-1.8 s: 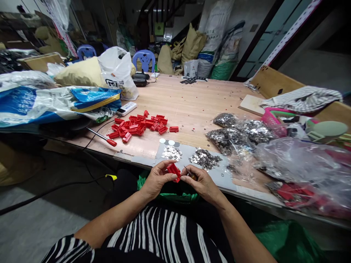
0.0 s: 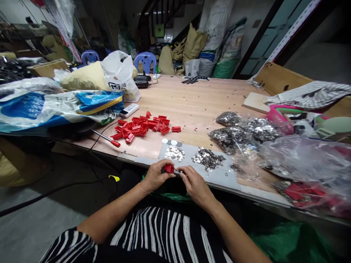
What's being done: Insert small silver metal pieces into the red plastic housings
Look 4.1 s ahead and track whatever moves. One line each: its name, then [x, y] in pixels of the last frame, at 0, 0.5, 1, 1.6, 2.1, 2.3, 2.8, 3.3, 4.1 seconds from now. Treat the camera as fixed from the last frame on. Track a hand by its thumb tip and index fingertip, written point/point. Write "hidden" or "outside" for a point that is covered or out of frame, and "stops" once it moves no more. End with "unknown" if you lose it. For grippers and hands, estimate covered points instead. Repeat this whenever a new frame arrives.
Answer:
red plastic housing: [169, 169] [173, 171] [173, 171] [176, 177] hidden hidden hidden hidden hidden
red plastic housing: hidden hidden hidden hidden hidden hidden hidden [141, 139] [177, 165]
left hand: [176, 175]/[174, 165] [170, 162]/[173, 165] [170, 163]/[176, 166] [173, 169]/[173, 174] [179, 198]/[182, 189] [177, 187]/[180, 182] [146, 133]/[145, 128] [146, 137]/[146, 136] [180, 163]/[176, 162]
right hand: [182, 173]/[177, 171] [182, 177]/[176, 164] [182, 177]/[174, 165] [187, 173]/[180, 171] [211, 168]/[212, 170] [207, 165]/[210, 168] [202, 164]/[203, 167] [206, 168]/[205, 169] [202, 166]/[198, 165]

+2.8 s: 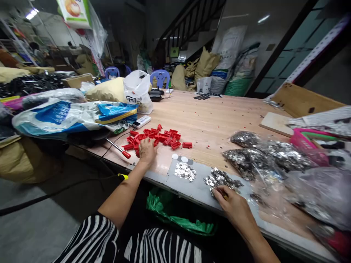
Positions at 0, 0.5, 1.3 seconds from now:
red plastic housing: hidden [150, 153] [188, 188]
small silver metal piece: hidden [213, 196] [213, 189]
left hand: [156, 147]/[156, 141] [156, 151]/[156, 150] [191, 185]/[187, 184]
right hand: [215, 189]/[216, 193] [220, 195]/[218, 195] [215, 192]/[210, 189]

